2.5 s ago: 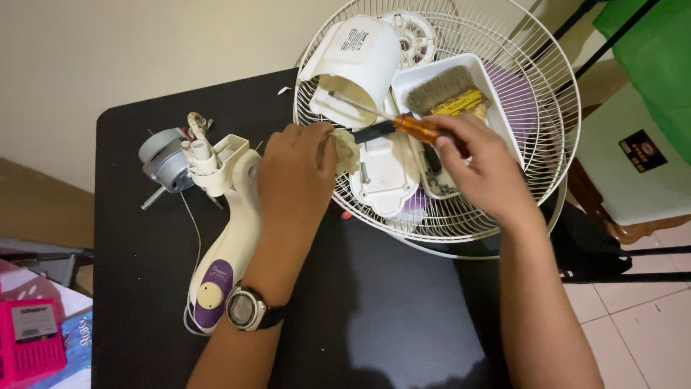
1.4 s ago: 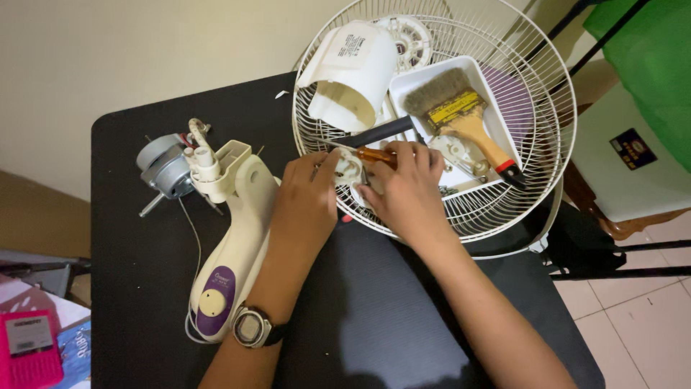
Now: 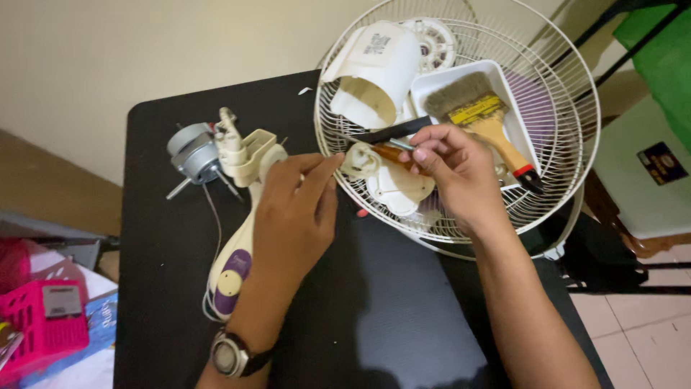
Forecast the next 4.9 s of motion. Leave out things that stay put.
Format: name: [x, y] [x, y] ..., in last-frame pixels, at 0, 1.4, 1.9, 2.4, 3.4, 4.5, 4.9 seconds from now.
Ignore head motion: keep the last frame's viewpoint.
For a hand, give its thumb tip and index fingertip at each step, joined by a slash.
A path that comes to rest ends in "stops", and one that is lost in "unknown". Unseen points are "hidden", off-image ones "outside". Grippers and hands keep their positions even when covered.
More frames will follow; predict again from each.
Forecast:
white fan stand with purple panel: [244, 232] [246, 240] [249, 232] [261, 224] stops
silver bolt: [402, 144] [279, 175] [283, 163] [282, 159] stops
left hand: [331, 185]/[336, 157] [259, 160]/[215, 119] [246, 153]/[239, 129] [260, 143]/[246, 133] [261, 142]/[254, 128] [265, 146]/[260, 128] [265, 149]/[260, 129]
right hand: [415, 151]/[412, 141] [299, 182]/[296, 171] [303, 169]/[299, 157] [299, 167]/[298, 156] [294, 162]/[295, 151] [293, 156]/[296, 151] [292, 155]/[302, 149]

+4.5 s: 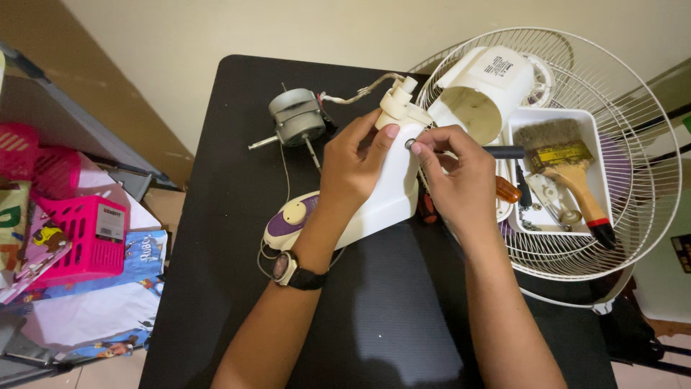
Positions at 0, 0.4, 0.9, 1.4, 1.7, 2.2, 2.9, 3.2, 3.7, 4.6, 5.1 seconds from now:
white fan stand with purple panel: [373, 203] [373, 201] [378, 202] [380, 203] [378, 204] [377, 208] [390, 201] stops
left hand: [395, 128]/[388, 108] [396, 131]/[389, 109] [398, 132]/[392, 113] [400, 133]/[393, 113] [399, 140]/[390, 115] [399, 161]/[377, 122] [390, 164]/[364, 117] [417, 187]/[425, 157] [545, 218]/[559, 200] [547, 212]/[556, 190] [561, 197]/[568, 183]
right hand: [416, 145]/[419, 141] [414, 144]/[425, 141] [414, 146]/[434, 133] [415, 149]/[435, 134] [415, 150]/[432, 134] [411, 151]/[426, 145] [429, 169]/[433, 135] [465, 184]/[463, 166] [589, 213]/[599, 201] [567, 208]/[575, 189] [598, 188]/[598, 178]

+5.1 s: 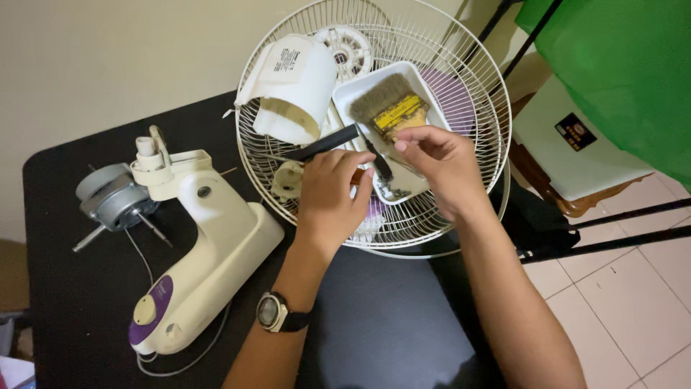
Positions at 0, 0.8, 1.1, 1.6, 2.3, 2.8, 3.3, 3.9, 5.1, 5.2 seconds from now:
white fan stand with purple panel: [214, 254] [214, 254] [214, 254] [214, 254] [214, 254] [193, 266] [199, 278] [210, 271] stops
small metal nut: [393, 138] [368, 155] [369, 156] [366, 156] [193, 220] [144, 230] [147, 229] [131, 216] [143, 215] [142, 215]
left hand: [371, 170]/[371, 156] [365, 168]/[360, 147] [364, 168]/[358, 148] [362, 169]/[353, 150] [199, 231]/[186, 220] [151, 241]/[138, 229] [148, 239]/[137, 225] [137, 224]/[124, 212] [147, 223]/[133, 209] [145, 223]/[133, 209]
right hand: [398, 147]/[396, 138] [380, 153]/[374, 148] [380, 157]/[374, 155] [383, 153]/[373, 154] [266, 204]/[262, 193] [173, 210]/[199, 140] [185, 229]/[181, 158] [193, 228]/[177, 167] [204, 219]/[203, 199] [202, 218]/[204, 199]

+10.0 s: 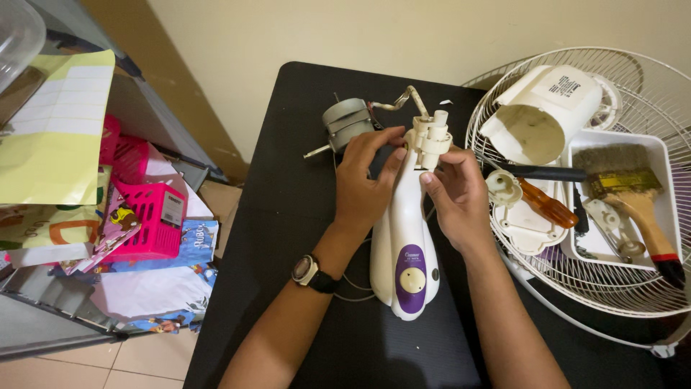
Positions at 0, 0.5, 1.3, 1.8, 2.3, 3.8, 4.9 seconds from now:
white fan stand with purple panel: [407, 216] [407, 214] [407, 214] [406, 214] [406, 212] [408, 213] [396, 194]
left hand: [404, 153]/[401, 129] [404, 149]/[398, 141] [405, 149]/[398, 142] [402, 151]/[395, 143] [402, 149]/[400, 135] [423, 172]/[409, 140] [515, 223]/[535, 199]
right hand: [424, 175]/[436, 161] [422, 175]/[436, 157] [423, 174]/[433, 154] [423, 176]/[435, 157] [427, 174]/[433, 146] [438, 169]/[449, 142] [556, 197]/[557, 183]

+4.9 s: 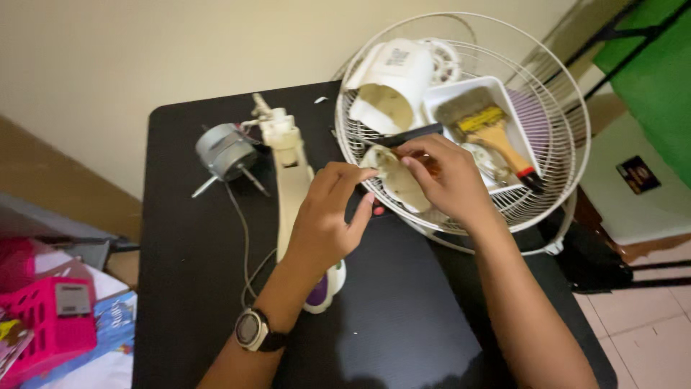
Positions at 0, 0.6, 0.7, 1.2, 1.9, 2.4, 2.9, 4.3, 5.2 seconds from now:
orange-handled screwdriver: [428, 163] [401, 154] [401, 154] [416, 138] [421, 156] [423, 164] [432, 186] stops
red-handled pliers: [378, 210] [378, 210] [378, 210] [378, 210] [378, 210] [378, 210] [374, 199] [333, 171] [324, 155]
left hand: [370, 198]/[371, 172] [397, 170]/[398, 140] [397, 170]/[398, 140] [373, 194]/[378, 166] [356, 196]/[357, 170] [368, 192]/[366, 171] [358, 199]/[364, 188] [323, 189]/[324, 179] [306, 188]/[318, 174]
right hand: [406, 163]/[403, 150] [418, 165]/[418, 141] [418, 164]/[417, 143] [435, 150]/[435, 127] [433, 170]/[435, 147] [423, 177]/[428, 159] [390, 206]/[389, 186] [370, 200]/[376, 181] [332, 160]/[326, 136]

